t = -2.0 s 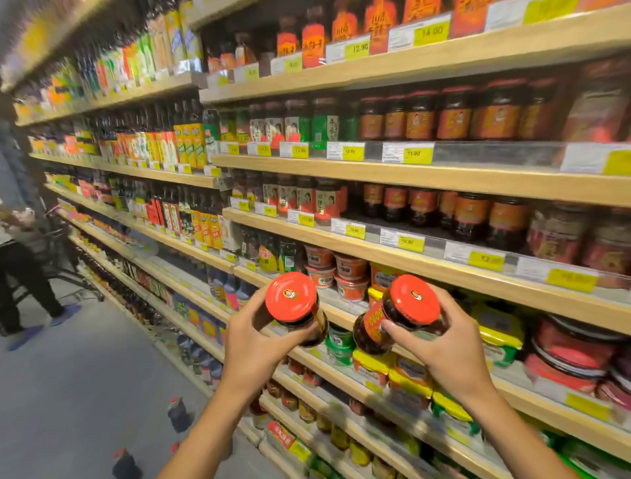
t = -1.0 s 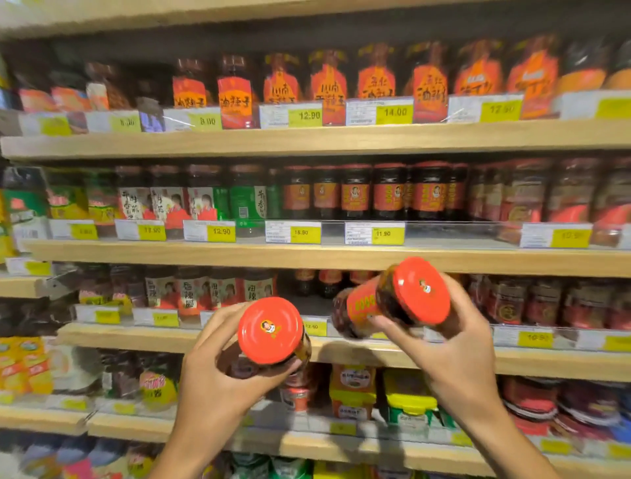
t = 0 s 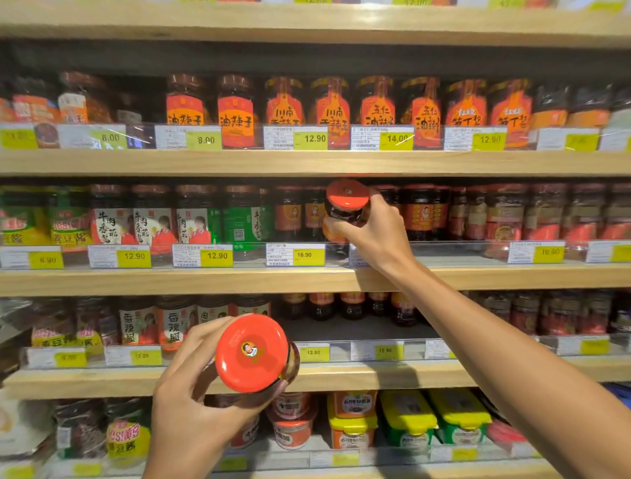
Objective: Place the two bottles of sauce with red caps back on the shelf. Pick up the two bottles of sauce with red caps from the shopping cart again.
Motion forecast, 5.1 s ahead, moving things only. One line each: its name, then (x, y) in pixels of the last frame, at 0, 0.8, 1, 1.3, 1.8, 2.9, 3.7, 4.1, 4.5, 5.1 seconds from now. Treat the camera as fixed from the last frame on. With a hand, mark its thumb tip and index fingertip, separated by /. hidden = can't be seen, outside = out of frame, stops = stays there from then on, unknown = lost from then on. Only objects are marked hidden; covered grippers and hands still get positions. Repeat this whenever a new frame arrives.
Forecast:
red-capped dark chili sauce jar: (258, 357) (260, 323) (266, 292) (276, 232) (299, 204) (299, 209) (302, 212) (302, 212) hidden hidden
left hand: (287, 395)/(259, 325) (290, 365)/(266, 299) (303, 321)/(265, 266) (307, 261)/(273, 203) (321, 220)/(289, 175) (314, 214)/(281, 214) (352, 346)/(343, 292) (523, 432)/(498, 368) outside unknown
right hand: (326, 219)/(354, 210) (356, 247)/(378, 205) (377, 298)/(390, 248) (393, 319)/(400, 272) (397, 319)/(404, 266) (404, 320)/(409, 267) (445, 346)/(451, 290) outside/(629, 380) outside unknown

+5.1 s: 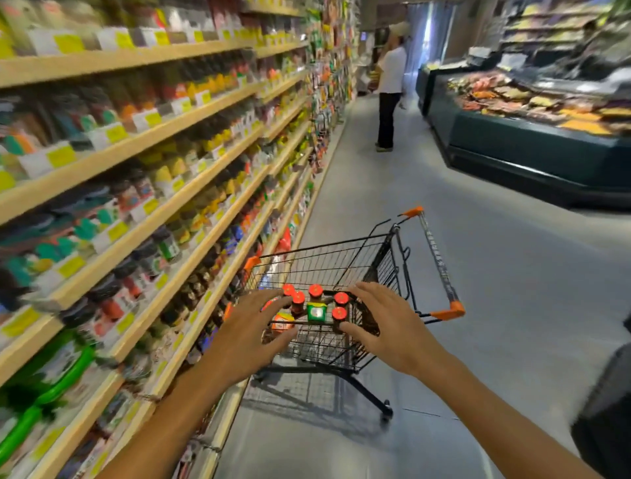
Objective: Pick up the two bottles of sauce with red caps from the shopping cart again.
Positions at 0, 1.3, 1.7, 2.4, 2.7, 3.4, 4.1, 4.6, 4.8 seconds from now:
red-capped dark chili sauce jar: (339, 318) (339, 318) (339, 318) (340, 321) (345, 316) (350, 301) (342, 228) (312, 196) (286, 190)
red-capped dark chili sauce jar: (341, 300) (341, 300) (341, 300) (341, 300) (341, 300) (340, 298) (308, 214) (267, 198) (240, 199)
left hand: (296, 328)/(293, 297) (322, 272)/(322, 266) (321, 290)/(325, 283) (324, 302)/(328, 293) (334, 299)/(333, 286) (342, 306)/(341, 295) (317, 222)/(307, 212) (279, 209)/(262, 189) (255, 208)/(232, 190)
right hand: (342, 323)/(350, 287) (343, 275)/(352, 271) (337, 302)/(350, 297) (336, 326)/(342, 320) (334, 319)/(349, 313) (337, 303)/(353, 299) (330, 231)/(342, 227) (304, 204)/(311, 191) (278, 200)/(284, 182)

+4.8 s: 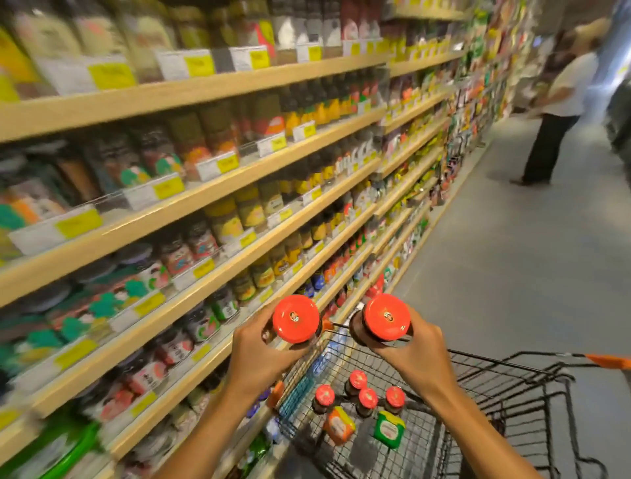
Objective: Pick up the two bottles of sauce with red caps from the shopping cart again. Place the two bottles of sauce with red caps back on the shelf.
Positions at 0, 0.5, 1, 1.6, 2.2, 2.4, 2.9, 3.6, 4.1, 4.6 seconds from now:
red-capped dark chili sauce jar: (380, 321) (143, 450) outside hidden hidden hidden hidden hidden hidden hidden
red-capped dark chili sauce jar: (297, 322) outside hidden hidden hidden hidden hidden hidden hidden hidden
left hand: (316, 349)/(291, 299) outside unknown
right hand: (360, 341)/(379, 303) outside/(150, 410) unknown

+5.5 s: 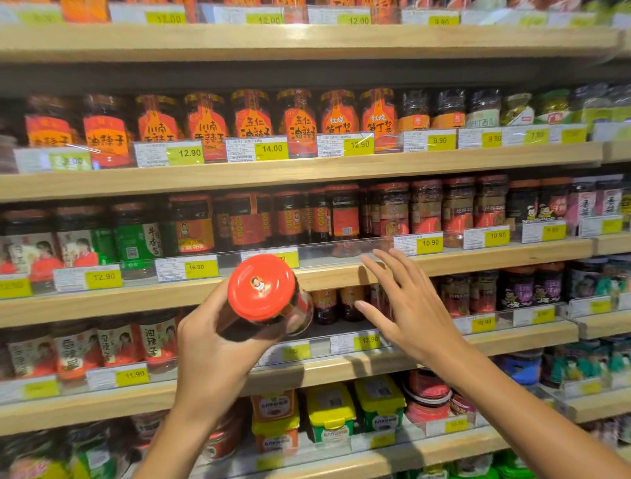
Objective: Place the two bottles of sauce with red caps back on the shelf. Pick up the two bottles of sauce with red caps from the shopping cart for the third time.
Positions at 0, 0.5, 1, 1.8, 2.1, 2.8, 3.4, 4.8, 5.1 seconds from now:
red-capped dark chili sauce jar: (270, 294) (279, 208) (293, 217) (295, 219) (295, 219) (295, 219) hidden hidden hidden
left hand: (303, 323)/(269, 274) (306, 224)/(267, 181) (313, 229)/(282, 198) (305, 229)/(274, 203) (303, 308)/(295, 270) (470, 433)/(460, 378) outside outside outside
right hand: (361, 300)/(367, 256) (363, 302)/(367, 261) (366, 303)/(370, 264) (367, 304)/(370, 266) (373, 314)/(378, 271) (558, 442)/(562, 382) outside outside outside

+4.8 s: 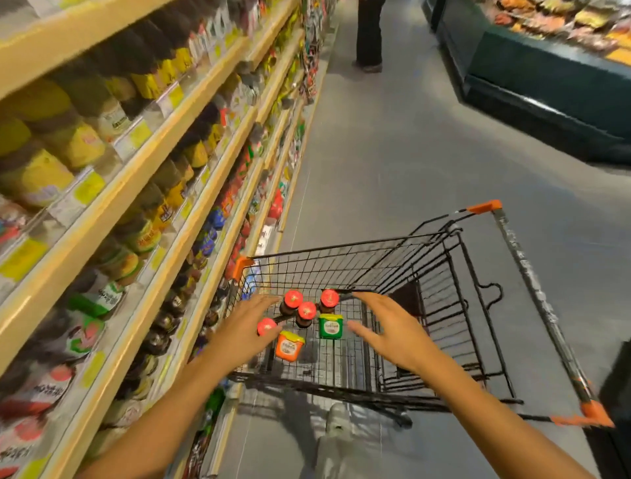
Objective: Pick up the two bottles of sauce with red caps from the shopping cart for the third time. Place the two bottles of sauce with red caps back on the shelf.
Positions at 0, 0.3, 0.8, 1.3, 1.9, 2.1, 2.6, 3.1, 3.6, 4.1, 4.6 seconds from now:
red-capped dark chili sauce jar: (306, 314) (306, 314) (306, 314) (305, 314) (311, 314) (313, 315) (313, 314) (313, 279) (316, 238) (299, 226) (141, 376)
red-capped dark chili sauce jar: (266, 328) (266, 328) (266, 328) (266, 328) (267, 332) (266, 333) (266, 331) (259, 286) (244, 233) (216, 235) outside
left hand: (282, 326)/(279, 294) (279, 319)/(276, 296) (274, 329)/(267, 306) (269, 334)/(263, 309) (265, 347)/(257, 319) (267, 346)/(262, 322) (271, 342)/(266, 322) (272, 296)/(260, 280) (262, 247)/(245, 225) (238, 251)/(214, 223) outside
right hand: (350, 323)/(355, 290) (331, 306)/(334, 282) (310, 320)/(317, 298) (300, 325)/(308, 305) (303, 324)/(311, 307) (304, 327)/(314, 309) (304, 326)/(313, 307) (302, 290)/(314, 269) (303, 249)/(319, 223) (286, 239)/(299, 203) (145, 419)/(116, 342)

